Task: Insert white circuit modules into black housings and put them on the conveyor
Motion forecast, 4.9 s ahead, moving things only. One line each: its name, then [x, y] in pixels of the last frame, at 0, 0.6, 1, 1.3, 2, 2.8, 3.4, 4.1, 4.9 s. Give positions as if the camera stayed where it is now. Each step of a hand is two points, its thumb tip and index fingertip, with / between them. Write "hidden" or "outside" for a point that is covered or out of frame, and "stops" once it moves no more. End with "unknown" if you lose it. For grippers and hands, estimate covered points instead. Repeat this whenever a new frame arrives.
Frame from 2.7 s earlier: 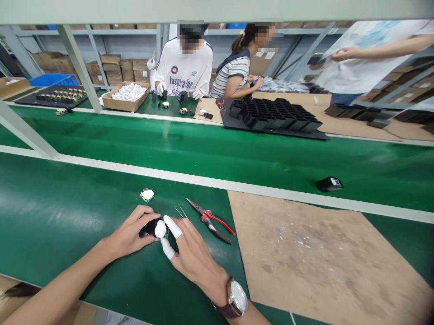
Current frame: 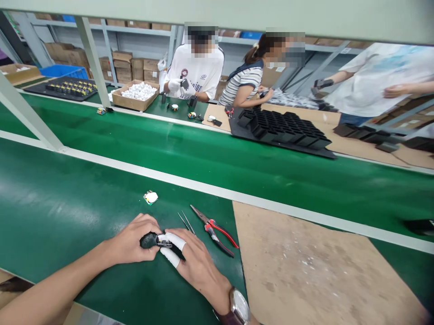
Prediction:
black plastic housing: [152, 240] [158, 236] [162, 235] [159, 234] [160, 236] [161, 236] [161, 237] [154, 236] [150, 237]
metal tweezers: [186, 223] [186, 223] [185, 224] [180, 234] [179, 235] [175, 244] [176, 238] [192, 233] [192, 233]
left hand: [155, 242]/[162, 236] [154, 241]/[156, 234] [161, 254]/[167, 220] [164, 249]/[165, 226] [165, 251]/[167, 227] [164, 251]/[169, 226] [164, 249]/[170, 225] [157, 242]/[162, 226] [156, 243]/[162, 229]
right hand: [168, 248]/[164, 234] [179, 235]/[180, 221] [195, 236]/[184, 229] [186, 242]/[178, 241] [189, 249]/[183, 255] [184, 250]/[181, 263] [190, 247]/[186, 258] [173, 246]/[165, 236] [167, 247]/[159, 236]

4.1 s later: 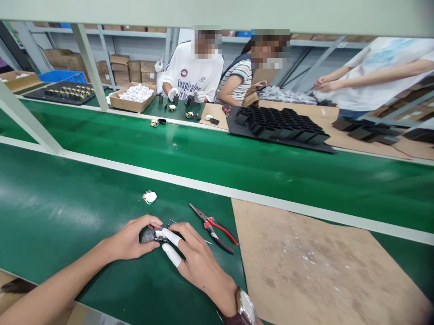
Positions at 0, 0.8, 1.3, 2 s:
black plastic housing: [153, 236] [149, 237] [152, 215] [144, 197]
left hand: [156, 242]/[161, 225] [156, 242]/[161, 228] [150, 212]/[148, 209] [142, 196]/[138, 194]
right hand: [171, 244]/[163, 235] [166, 246]/[158, 234] [180, 229]/[177, 219] [188, 231]/[178, 224]

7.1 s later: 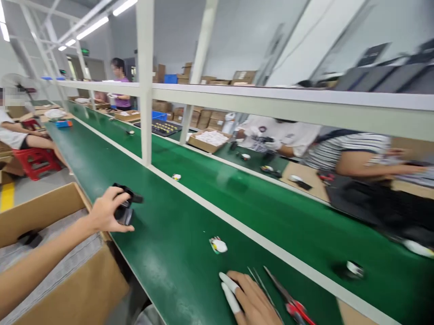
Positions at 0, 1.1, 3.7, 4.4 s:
bunch of black plastic housings: [125, 206] [172, 216] stops
white circuit module: [176, 177] [199, 184] [226, 238] [226, 238]
left hand: [127, 224]/[127, 196] [207, 191]/[207, 184] [180, 222]/[180, 208] [178, 218]/[176, 208]

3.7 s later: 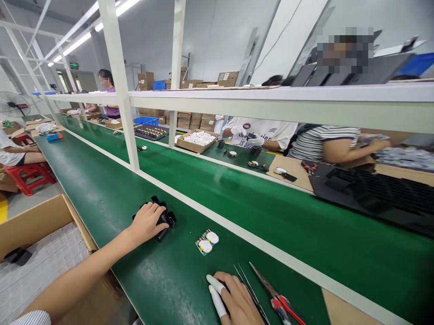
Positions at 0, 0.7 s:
right hand: [230, 301]/[209, 282] [222, 291]/[208, 279]

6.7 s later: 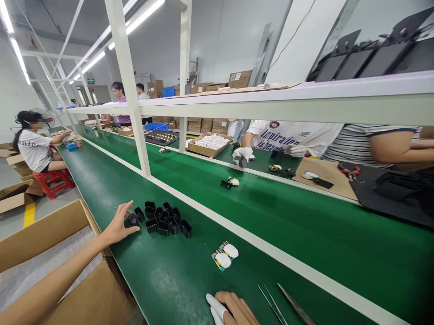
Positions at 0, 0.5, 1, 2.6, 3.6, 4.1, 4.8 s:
white circuit module: [222, 260] [222, 260] [222, 260] hidden [233, 294] [237, 294] [236, 292]
black plastic housing: [132, 218] [127, 217] [133, 217] hidden [207, 264] [213, 268] [216, 272]
left hand: [138, 225]/[134, 202] [125, 227]/[131, 203] [136, 226]/[139, 202] [247, 298]/[236, 294] [212, 272]/[214, 268] [220, 285]/[233, 264] [232, 293]/[236, 271]

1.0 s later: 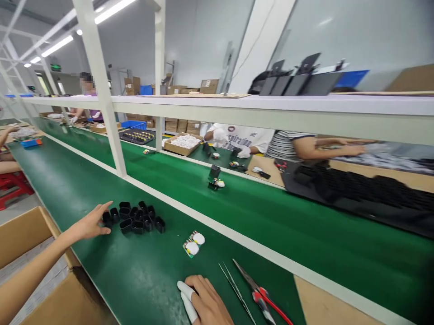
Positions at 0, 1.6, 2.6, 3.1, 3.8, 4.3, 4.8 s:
white circuit module: [191, 247] hidden [198, 274] [202, 273] [201, 272] [196, 276] [199, 273]
black plastic housing: [106, 218] hidden [178, 252] [182, 255] [185, 258] stops
left hand: [110, 227]/[114, 202] [202, 273]/[195, 271] [182, 259]/[184, 255] [188, 268]/[199, 248] [197, 274]/[201, 254] [186, 275]/[199, 249] [184, 273]/[196, 246]

